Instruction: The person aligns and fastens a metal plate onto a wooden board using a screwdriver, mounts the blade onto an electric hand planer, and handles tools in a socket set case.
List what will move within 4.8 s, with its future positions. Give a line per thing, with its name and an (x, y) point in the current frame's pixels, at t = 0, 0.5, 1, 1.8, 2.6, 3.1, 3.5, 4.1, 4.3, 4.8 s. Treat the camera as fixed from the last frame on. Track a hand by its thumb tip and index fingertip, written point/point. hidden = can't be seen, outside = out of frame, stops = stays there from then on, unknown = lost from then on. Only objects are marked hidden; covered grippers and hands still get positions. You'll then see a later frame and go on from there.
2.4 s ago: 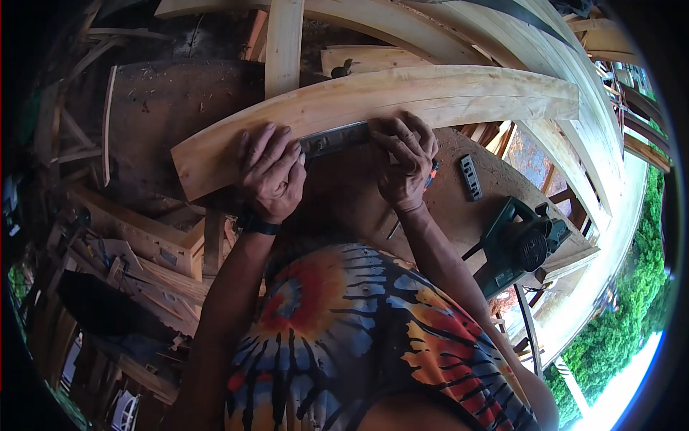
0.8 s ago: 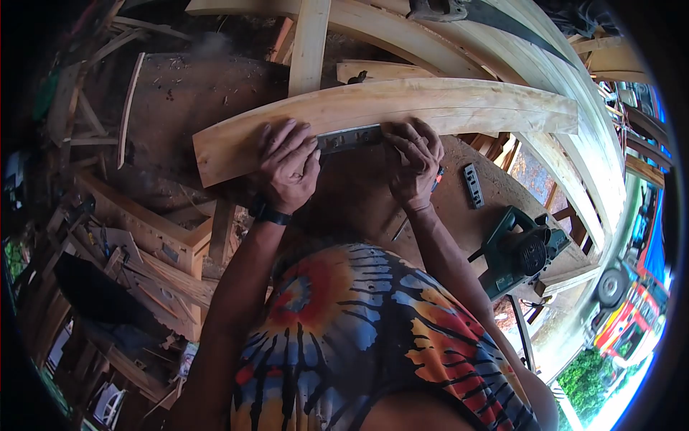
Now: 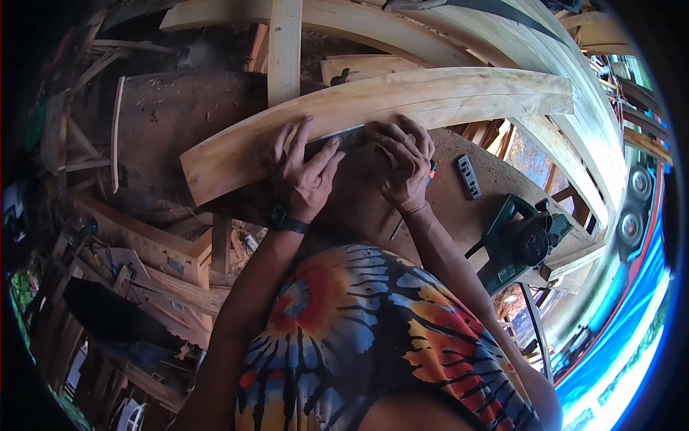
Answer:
orange and black screwdriver: (431, 173) (431, 173) (431, 173) (431, 173) (431, 173) (431, 173) (431, 173) (421, 182) (422, 178) (429, 189)
left hand: (338, 159)/(338, 143) (336, 159)/(338, 142) (337, 158)/(338, 138) (337, 157)/(338, 137) (338, 157)/(323, 133) (337, 158)/(324, 134) (336, 156)/(323, 133) (342, 154)/(340, 138) stops
right hand: (377, 152)/(377, 136) (365, 150)/(362, 124) (365, 149)/(363, 123) (365, 150)/(363, 123) (360, 167)/(369, 127) (354, 171)/(369, 130) (354, 171)/(371, 128) (416, 183)/(439, 164) (413, 175)/(437, 152) (426, 186)/(465, 136)

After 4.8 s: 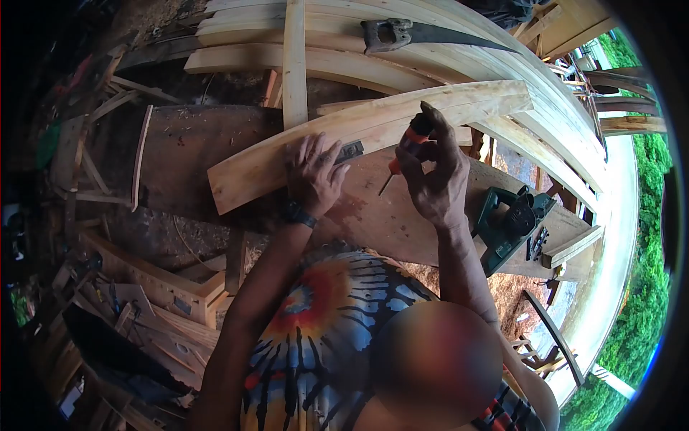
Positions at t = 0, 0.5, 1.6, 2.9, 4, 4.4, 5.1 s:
metal planer blade assembly: (347, 152) (346, 152) (348, 151) (346, 152) (340, 155) (331, 158) (344, 152)
orange and black screwdriver: (407, 145) (394, 138) (375, 136) (370, 141) (348, 134) (332, 152) (341, 181)
left hand: (345, 165)/(339, 149) (342, 164)/(336, 149) (342, 164)/(342, 148) (341, 165)/(341, 151) (341, 160)/(319, 135) (342, 162)/(323, 148) (333, 164)/(325, 154)
right hand: (406, 149)/(422, 107) (394, 143)/(404, 104) (381, 143)/(394, 114) (389, 146)/(381, 110) (376, 136)/(367, 107) (354, 152)/(344, 126) (367, 192)/(356, 179)

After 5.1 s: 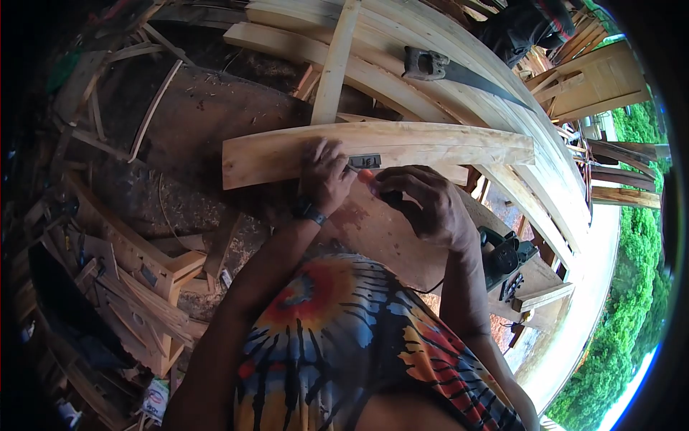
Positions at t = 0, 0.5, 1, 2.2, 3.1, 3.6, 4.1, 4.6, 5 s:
metal planer blade assembly: (363, 162) (363, 162) (362, 161) hidden (349, 162) (354, 163) (360, 164) (355, 158) (360, 150)
orange and black screwdriver: (374, 184) (377, 193) (376, 200) (353, 159) (358, 160) (353, 154) (422, 167) (404, 235) (406, 238)
left hand: (349, 170)/(345, 158) (350, 171)/(344, 158) (351, 170)/(344, 156) (356, 171)/(346, 159) (356, 170)/(345, 157) (360, 170)/(346, 160) (354, 170)/(346, 158) (343, 167)/(342, 154) (343, 151)/(346, 145)
right hand: (390, 201)/(385, 187) (399, 216)/(388, 204) (399, 224)/(388, 217) (359, 154)/(372, 134) (363, 145)/(369, 133) (361, 144)/(373, 139) (431, 172)/(440, 174) (399, 253)/(409, 242) (399, 259)/(420, 250)

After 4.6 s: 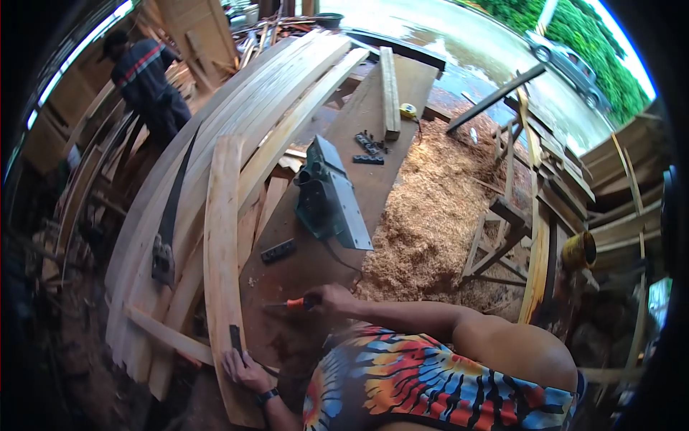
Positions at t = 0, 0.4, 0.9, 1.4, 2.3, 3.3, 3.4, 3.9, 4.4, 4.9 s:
metal planer blade assembly: (236, 340) (229, 338) (276, 344) (341, 336) (401, 227) (358, 121) (358, 118) (353, 116) (357, 119) (357, 119)
left hand: (243, 352)/(234, 350) (230, 352)/(226, 347) (264, 355)/(262, 351) (330, 338)/(331, 330) (315, 176)/(296, 167) (293, 252)/(284, 251) (291, 260)/(282, 258) (279, 271)/(270, 271) (281, 258)/(261, 263) (282, 253)/(258, 260)
right hand: (312, 310)/(304, 296) (319, 307)/(310, 288) (312, 343)/(300, 315) (347, 341)/(344, 337) (415, 228)/(412, 230) (361, 125)/(360, 127) (359, 125)/(358, 124) (360, 119)/(358, 116) (364, 124)/(361, 112) (412, 174)/(415, 153)

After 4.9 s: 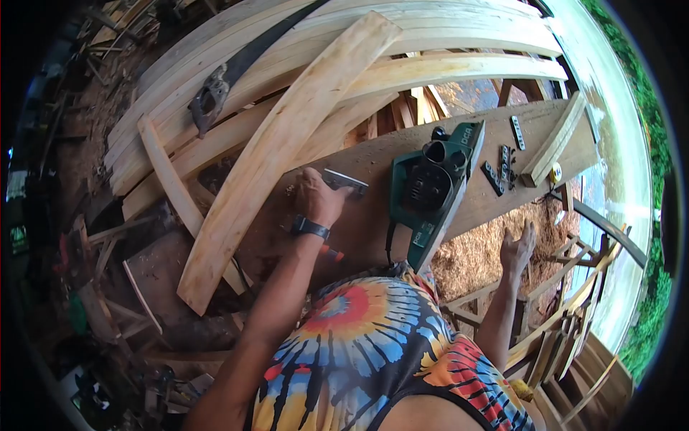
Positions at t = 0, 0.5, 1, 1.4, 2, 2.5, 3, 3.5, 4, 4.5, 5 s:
metal planer blade assembly: (344, 181) (350, 181) (399, 203) (464, 210) (483, 210) (477, 214) (480, 208) (477, 207) (476, 206) (476, 206) (483, 201)
left hand: (346, 187)/(318, 175) (337, 177)/(324, 169) (371, 203)/(351, 189) (440, 208)/(428, 191) (472, 201)/(470, 190) (473, 214)/(467, 202) (477, 209)/(470, 197) (474, 214)/(472, 205) (477, 214)/(473, 205) (479, 215)/(476, 207) (481, 207)/(478, 198)
right hand: (508, 231)/(528, 219) (477, 238)/(493, 223) (474, 228)/(481, 207) (467, 237)/(465, 229) (479, 229)/(484, 226) (479, 228)/(487, 225) (482, 222)/(490, 217) (476, 221)/(486, 199) (475, 220)/(486, 198) (476, 221)/(485, 200) (480, 215)/(489, 196)

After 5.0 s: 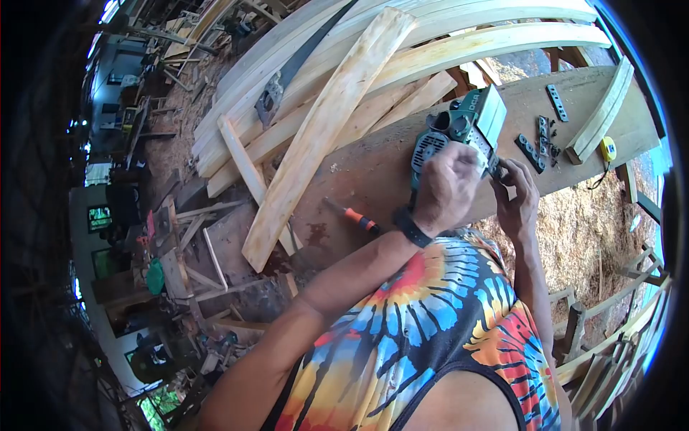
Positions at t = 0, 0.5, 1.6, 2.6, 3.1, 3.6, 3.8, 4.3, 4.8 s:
metal planer blade assembly: (490, 165) (483, 145) (484, 146) (484, 148) (363, 163) (327, 159) (325, 156) stops
left hand: (476, 168)/(474, 159) (447, 139)/(439, 145) (436, 137)/(428, 123) (464, 134)/(456, 138) (337, 172)/(344, 175) (313, 171)/(323, 169) (312, 169)/(322, 166) (316, 167)/(325, 162) (314, 165)/(329, 164)
right hand: (496, 184)/(501, 161) (495, 161)/(499, 145) (490, 161)/(491, 146) (493, 160)/(503, 141) (450, 186)/(449, 169) (340, 164)/(349, 152) (329, 147)/(340, 150) stops

